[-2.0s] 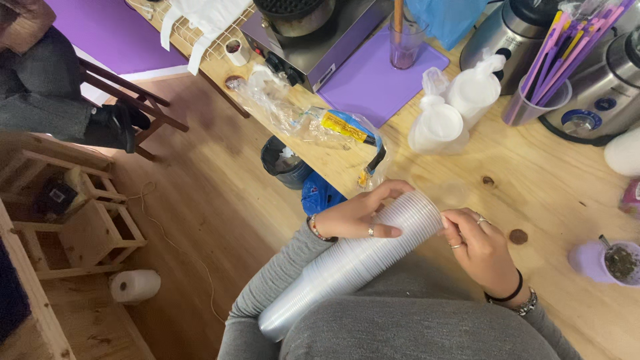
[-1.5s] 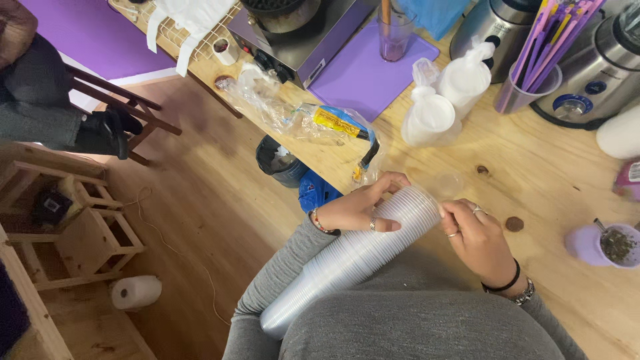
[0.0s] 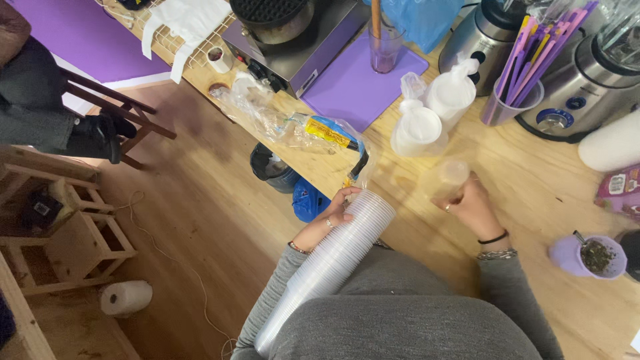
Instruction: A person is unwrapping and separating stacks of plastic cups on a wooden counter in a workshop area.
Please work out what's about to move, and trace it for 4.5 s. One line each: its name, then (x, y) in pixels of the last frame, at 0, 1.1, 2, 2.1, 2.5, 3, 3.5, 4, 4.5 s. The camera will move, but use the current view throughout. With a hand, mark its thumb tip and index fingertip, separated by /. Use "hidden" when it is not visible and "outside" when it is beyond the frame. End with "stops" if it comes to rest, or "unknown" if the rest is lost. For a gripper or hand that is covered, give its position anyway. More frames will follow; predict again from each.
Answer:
long stack of clear plastic cups: (325, 268) (324, 277) (336, 277) (340, 277) (347, 285) (346, 286) (342, 286) (341, 284) (328, 277)
short bagged stack of white lids: (418, 130) (414, 121) (410, 107) stops
tall bagged stack of white lids: (452, 95) (439, 81) (438, 72) stops
clear plastic cup: hidden hidden hidden hidden hidden hidden hidden (438, 232) (509, 204)
left hand: (351, 217)/(360, 190) (351, 224)/(357, 194) (381, 247)/(391, 207) (392, 255)/(403, 212) (403, 270)/(411, 226) (408, 269)/(421, 220) (406, 270)/(426, 224) (404, 268)/(425, 225) (369, 233)/(381, 208)
right hand: (434, 207)/(454, 180) (404, 149)/(448, 101) (446, 213)/(442, 210) (435, 231)/(428, 231) (437, 241)/(436, 260) (443, 244)/(439, 255) (438, 248)/(439, 251) (453, 241)/(453, 240) (519, 221)/(482, 190)

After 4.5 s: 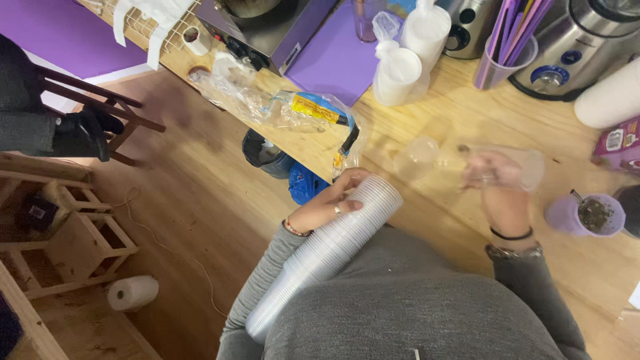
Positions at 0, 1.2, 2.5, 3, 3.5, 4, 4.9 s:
clear plastic cup: hidden hidden (481, 141) (450, 96) (470, 115) (459, 132) hidden
left hand: (361, 209)/(373, 183) (351, 210)/(365, 169) (341, 205)/(362, 169) (350, 206)/(371, 173) (346, 208)/(368, 175) (351, 209)/(372, 178) (358, 216)/(378, 172)
right hand: (514, 185)/(475, 157) (435, 180)/(428, 166) (460, 156)/(459, 154) (469, 193)/(469, 200) (475, 143)/(488, 113) (463, 169)/(485, 125) (419, 203)/(410, 201)

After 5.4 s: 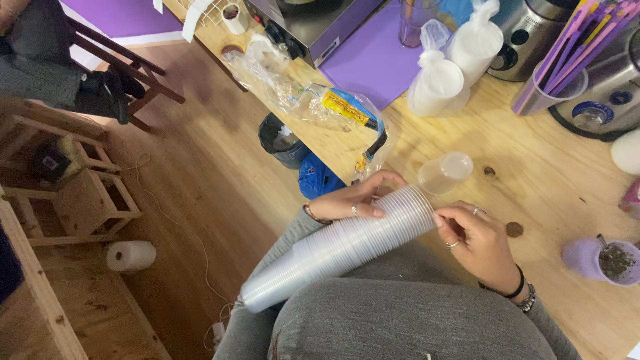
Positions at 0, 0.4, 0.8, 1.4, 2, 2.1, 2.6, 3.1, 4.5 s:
long stack of clear plastic cups: (338, 248) (339, 250) (323, 251) (326, 254) (332, 251) (333, 252) (333, 257) (331, 254) (327, 258)
clear plastic cup: hidden (425, 208) (527, 169) (451, 169) hidden hidden hidden hidden hidden
left hand: (385, 216)/(408, 184) (383, 223)/(406, 190) (363, 213)/(383, 185) (368, 216)/(389, 193) (371, 209)/(393, 186) (372, 211)/(394, 185) (381, 227)/(400, 190) (382, 225)/(401, 178) (376, 220)/(399, 189)
right hand: (437, 222)/(434, 224) (452, 215)/(451, 218) (539, 192)/(538, 185) (482, 184)/(477, 179) (476, 191)/(462, 171) (472, 194)/(459, 174) (432, 224)/(425, 229) (427, 218)/(425, 225) (486, 186)/(489, 180)

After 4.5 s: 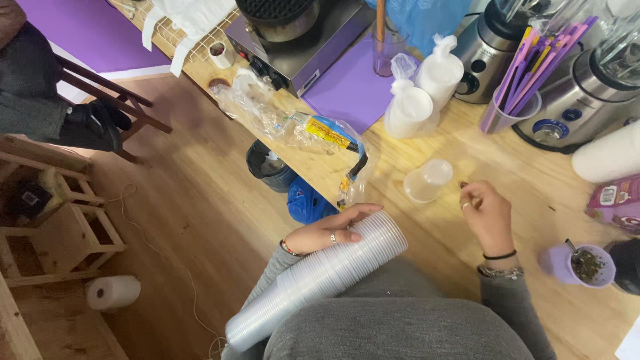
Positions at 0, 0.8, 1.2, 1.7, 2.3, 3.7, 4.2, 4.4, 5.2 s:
long stack of clear plastic cups: (317, 280) (311, 284) (316, 286) (312, 286) (312, 281) (272, 346) (280, 356) (274, 353) (236, 317)
clear plastic cup: (428, 181) (428, 181) (428, 181) (428, 181) (421, 181) (409, 193) (409, 198) (410, 195) (409, 191)
clear plastic cup: hidden (474, 154) (468, 166) (431, 179) hidden hidden hidden hidden hidden
left hand: (362, 239)/(382, 208) (355, 243)/(375, 216) (359, 244)/(381, 219) (350, 242)/(370, 214) (356, 239)/(377, 216) (312, 295)/(333, 265) (320, 303)/(341, 268) (315, 300)/(337, 265) (281, 284)/(312, 259)
right hand: (464, 202)/(467, 196) (465, 172)/(493, 158) (465, 185)/(493, 155) (426, 191)/(439, 164) (415, 196)/(457, 169) (419, 180)/(429, 166) (408, 175)/(414, 174) (412, 172)/(418, 173) (420, 191)/(443, 176)

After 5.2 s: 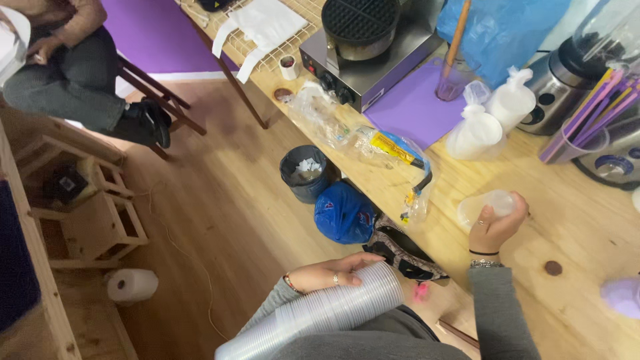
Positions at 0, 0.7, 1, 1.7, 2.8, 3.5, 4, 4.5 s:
long stack of clear plastic cups: (312, 314) (346, 301) (380, 275) (400, 267) (385, 298) (404, 293) (418, 300) (416, 305)
purple mate cup with metal straw: (623, 297) (623, 297) (623, 297) outside outside outside outside outside
left hand: (362, 286)/(383, 265) (387, 281)/(407, 267) (404, 258)/(418, 244) (415, 253)/(431, 233) (402, 279)/(413, 263) (417, 269)/(427, 250) (452, 276)/(459, 245) (464, 289)/(479, 252)
right hand: (492, 211)/(514, 198) (486, 212)/(514, 204) (477, 236)/(512, 220) (607, 297)/outside outside outside (615, 264)/outside (621, 303)/outside

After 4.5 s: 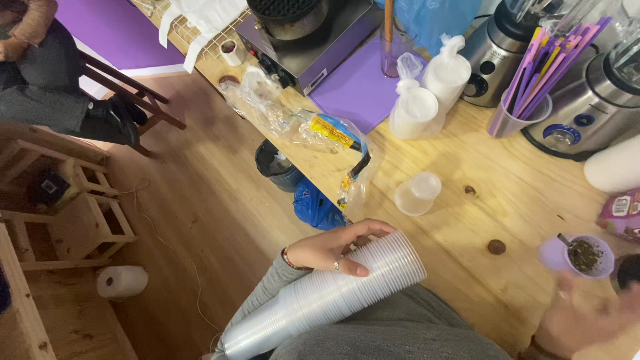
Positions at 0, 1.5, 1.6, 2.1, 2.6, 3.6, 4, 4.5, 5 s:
clear plastic cup: hidden hidden hidden (486, 223) (425, 186) hidden hidden hidden hidden
left hand: (369, 277)/(395, 237) (380, 271)/(401, 250) (381, 271)/(401, 251) (372, 261)/(390, 244) (369, 261)/(388, 242) (355, 262)/(386, 235) (362, 275)/(390, 247) (373, 269)/(395, 255) (380, 265)/(401, 257)
right hand: (558, 280)/(634, 292) (431, 282)/(430, 283) (432, 281)/(431, 280) (516, 228)/(506, 223) (449, 195)/(441, 198) (422, 233)/(413, 212) (407, 305)/(392, 244) (412, 304)/(398, 258) (412, 255)/(407, 255)

